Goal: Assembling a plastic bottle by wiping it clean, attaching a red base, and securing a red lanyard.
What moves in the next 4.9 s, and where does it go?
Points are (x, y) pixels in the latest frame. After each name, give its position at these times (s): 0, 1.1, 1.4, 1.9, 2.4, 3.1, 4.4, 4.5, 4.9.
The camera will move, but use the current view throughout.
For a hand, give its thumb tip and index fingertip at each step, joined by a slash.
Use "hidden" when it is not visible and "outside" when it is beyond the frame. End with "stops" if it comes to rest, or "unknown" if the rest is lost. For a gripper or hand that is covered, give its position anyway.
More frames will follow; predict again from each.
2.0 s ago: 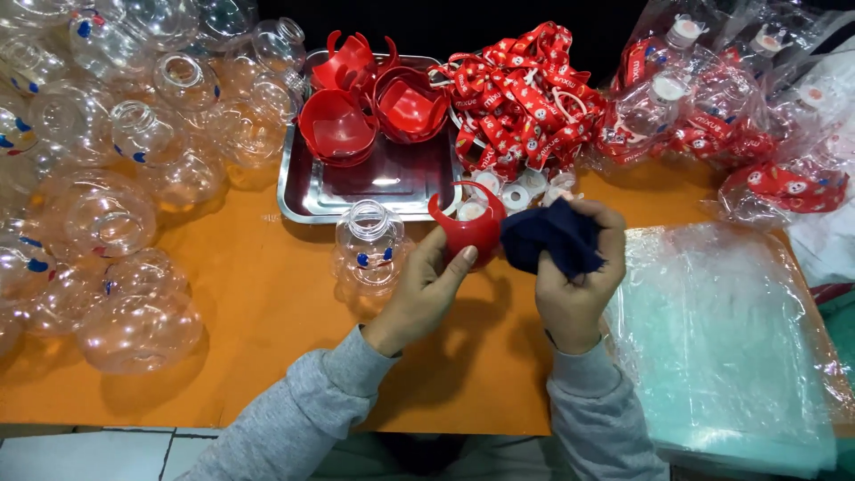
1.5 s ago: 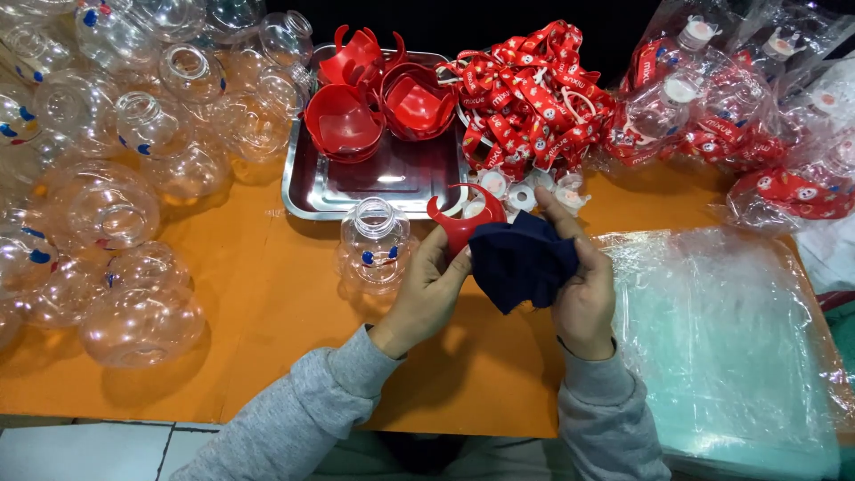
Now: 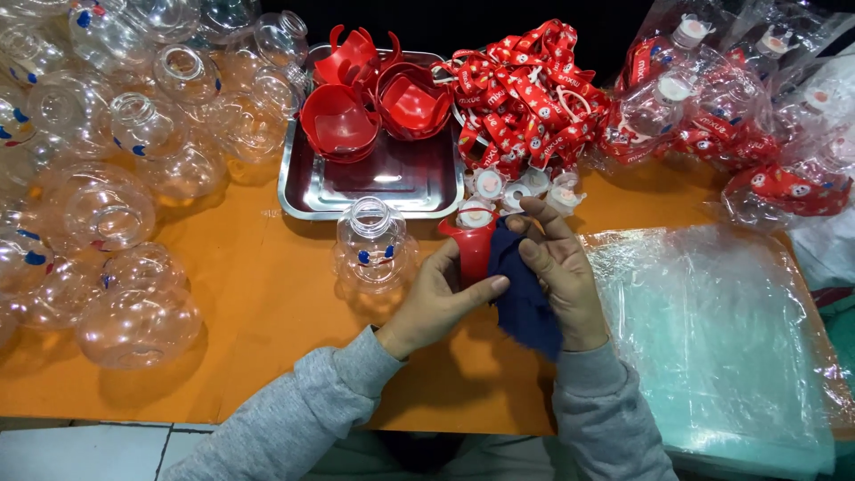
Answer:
red plastic bottle base: (472, 249) (466, 236) (467, 236) (465, 241) (455, 238) (476, 255) (468, 291) (476, 299) (468, 269)
dark blue cloth: (524, 291) (489, 236) (488, 238) (483, 238) (476, 229) (497, 227) (506, 277) (510, 274) (481, 289)
left hand: (515, 281)/(505, 258) (496, 272)/(492, 229) (473, 256)/(502, 250) (464, 249)/(481, 279) (460, 244)/(482, 255) (493, 256)/(477, 277) (452, 254)/(462, 281) (452, 257)/(462, 289) (456, 245)/(455, 281)
right hand: (524, 241)/(525, 205) (495, 283)/(496, 210) (498, 292)/(489, 202) (482, 290)/(481, 207) (454, 306)/(464, 212) (523, 252)/(501, 208) (508, 267)/(513, 231) (521, 258)/(509, 238) (472, 312)/(498, 270)

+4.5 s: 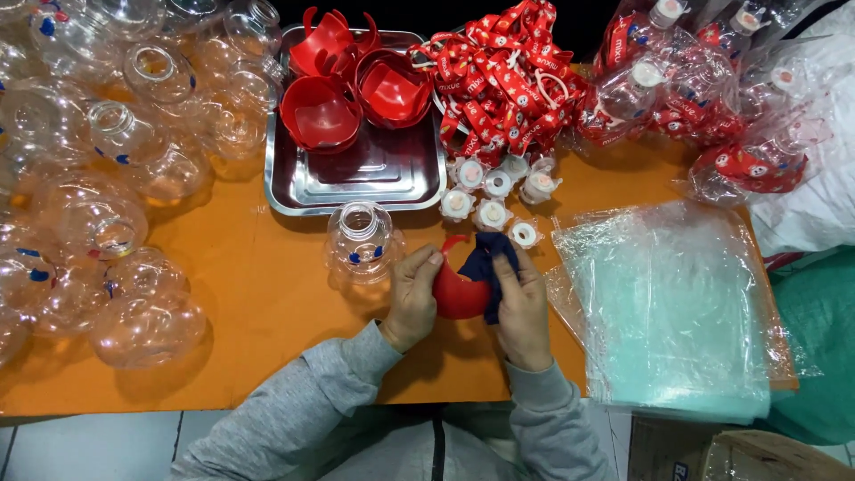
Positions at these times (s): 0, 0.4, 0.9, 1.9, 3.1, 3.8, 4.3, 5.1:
red plastic bottle base: (460, 290) (451, 265) (452, 272) (454, 288) (476, 277) (463, 267) (464, 274) (453, 274)
dark blue cloth: (490, 269) (463, 284) (457, 269) (472, 282) (509, 264) (458, 303) (451, 300) (459, 288)
left hand: (437, 252)/(447, 281) (440, 244)/(440, 276) (446, 279)/(440, 303) (444, 260)/(439, 292) (507, 313)/(473, 241) (451, 256)/(457, 250) (460, 234)/(479, 257) (441, 232)/(467, 248)
right hand: (500, 254)/(489, 235) (456, 306)/(479, 267) (463, 281)/(458, 240) (481, 300)/(485, 259) (528, 251)/(504, 251) (463, 308)/(447, 296) (451, 305)/(443, 286) (458, 295)/(454, 278)

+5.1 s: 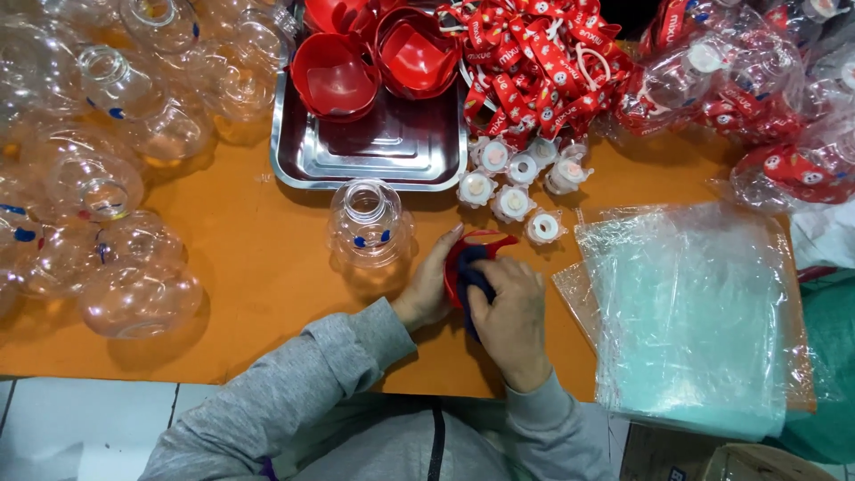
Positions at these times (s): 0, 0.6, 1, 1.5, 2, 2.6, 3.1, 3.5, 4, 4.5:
red plastic bottle base: (468, 265) (456, 283) (475, 258) (468, 276) (476, 262) (498, 267) (495, 250) (508, 254) (485, 276) (494, 280)
dark blue cloth: (473, 281) (471, 272) (461, 285) (495, 257) (463, 274) (557, 269) (492, 248) (487, 267) (507, 260) (523, 258)
left hand: (458, 219)/(484, 238) (464, 224)/(485, 240) (458, 225)/(483, 247) (454, 217)/(477, 239) (453, 219)/(477, 246) (479, 227)/(495, 240) (483, 234)/(491, 254) (478, 245)/(490, 264) (498, 245)/(488, 273) (488, 252)/(486, 276)
right hand: (472, 288)/(469, 270) (481, 258)/(483, 250) (460, 282)/(451, 265) (498, 259)/(504, 244) (459, 282)/(459, 258) (534, 266)/(544, 255) (456, 287)/(484, 245) (455, 316)/(477, 267) (495, 285)/(507, 244) (530, 276)/(530, 241)

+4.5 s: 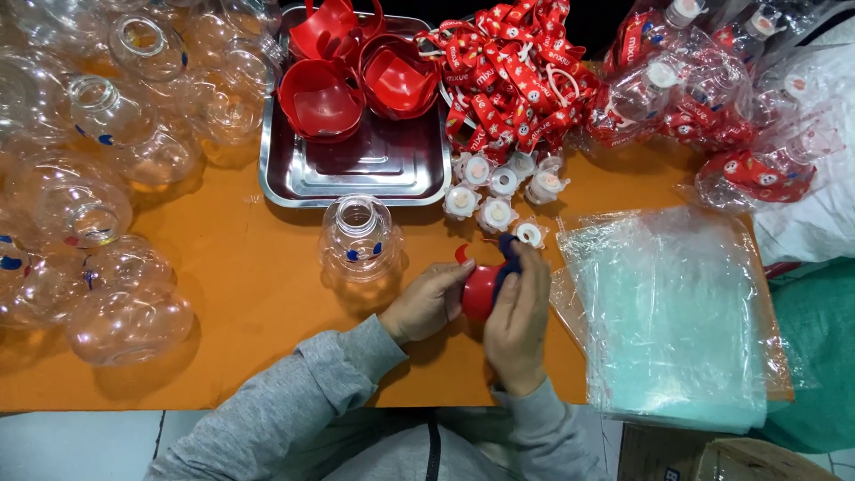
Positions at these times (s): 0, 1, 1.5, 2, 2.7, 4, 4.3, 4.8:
red plastic bottle base: (481, 287) (479, 285) (445, 288) (449, 287) (447, 284) (447, 288) (448, 288) (469, 283)
dark blue cloth: (508, 265) (515, 281) (454, 283) (458, 285) (464, 266) (454, 281) (456, 281) (507, 287)
left hand: (474, 261)/(473, 284) (458, 245)/(465, 258) (451, 243)/(474, 235) (440, 250)/(474, 265) (436, 234)/(476, 244) (454, 240)/(486, 253) (448, 240)/(475, 259) (453, 242)/(468, 256)
right hand: (515, 281)/(513, 248) (513, 286)/(509, 271) (452, 298)/(451, 283) (445, 283)/(450, 268) (468, 281)/(465, 270) (453, 307)/(451, 290) (454, 297)/(452, 274) (485, 295)/(486, 277)

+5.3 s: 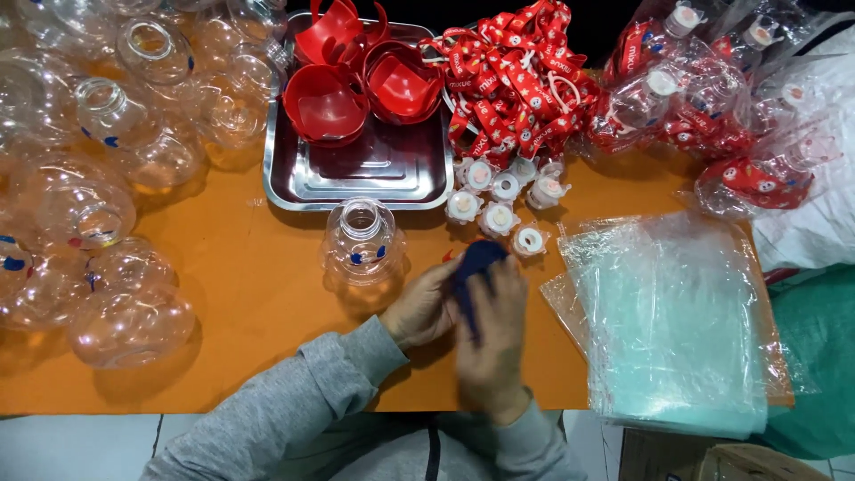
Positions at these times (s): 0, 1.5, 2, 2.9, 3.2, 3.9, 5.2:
red plastic bottle base: (468, 273) (477, 300) (478, 315) (483, 298) (477, 323) (480, 287) (478, 280)
dark blue cloth: (476, 274) (506, 307) (511, 307) (476, 306) (498, 274) (528, 303) (487, 293)
left hand: (460, 256)/(485, 255) (474, 268)/(481, 303) (477, 275)/(460, 319) (470, 278)/(462, 305) (485, 297)/(465, 319) (458, 256)/(457, 292) (503, 299)/(464, 241)
right hand: (461, 314)/(473, 273) (504, 282)/(499, 300) (520, 273)/(505, 308) (480, 306)/(482, 271) (509, 270)/(498, 261) (543, 324)/(557, 282) (504, 292)/(497, 267)

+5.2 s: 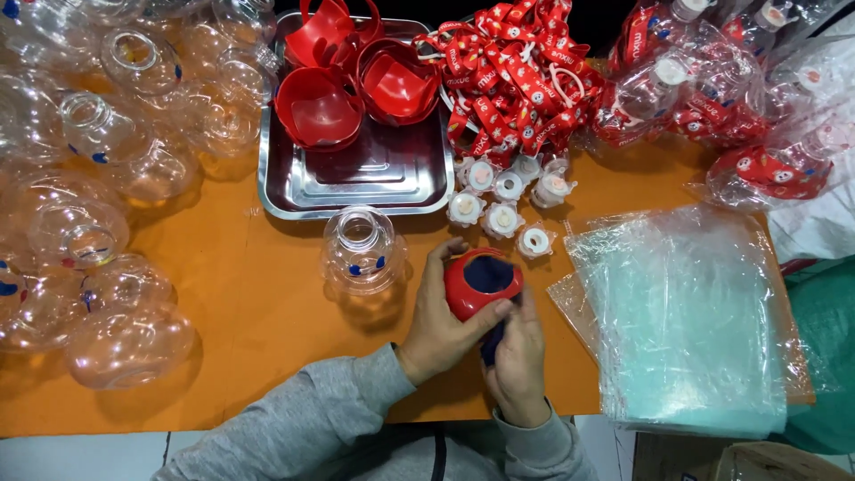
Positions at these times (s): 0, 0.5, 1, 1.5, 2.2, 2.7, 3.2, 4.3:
red plastic bottle base: (480, 286) (459, 280) (452, 293) (454, 283) (451, 283) (456, 273) (499, 271) (483, 288)
dark blue cloth: (490, 297) (471, 294) (468, 284) (455, 292) (455, 281) (453, 309) (551, 275) (517, 271)
left hand: (506, 306)/(464, 244) (452, 251)/(484, 247) (463, 239)/(483, 263) (454, 235)/(484, 264) (442, 239)/(478, 251) (448, 243)/(486, 268) (467, 254)/(492, 260) (474, 266)/(472, 295)
right hand: (508, 295)/(500, 269) (467, 302)/(468, 286) (472, 275)/(488, 270) (446, 302)/(443, 284) (458, 306)/(451, 285) (428, 325)/(443, 298) (542, 277)/(544, 257) (510, 300)/(523, 255)

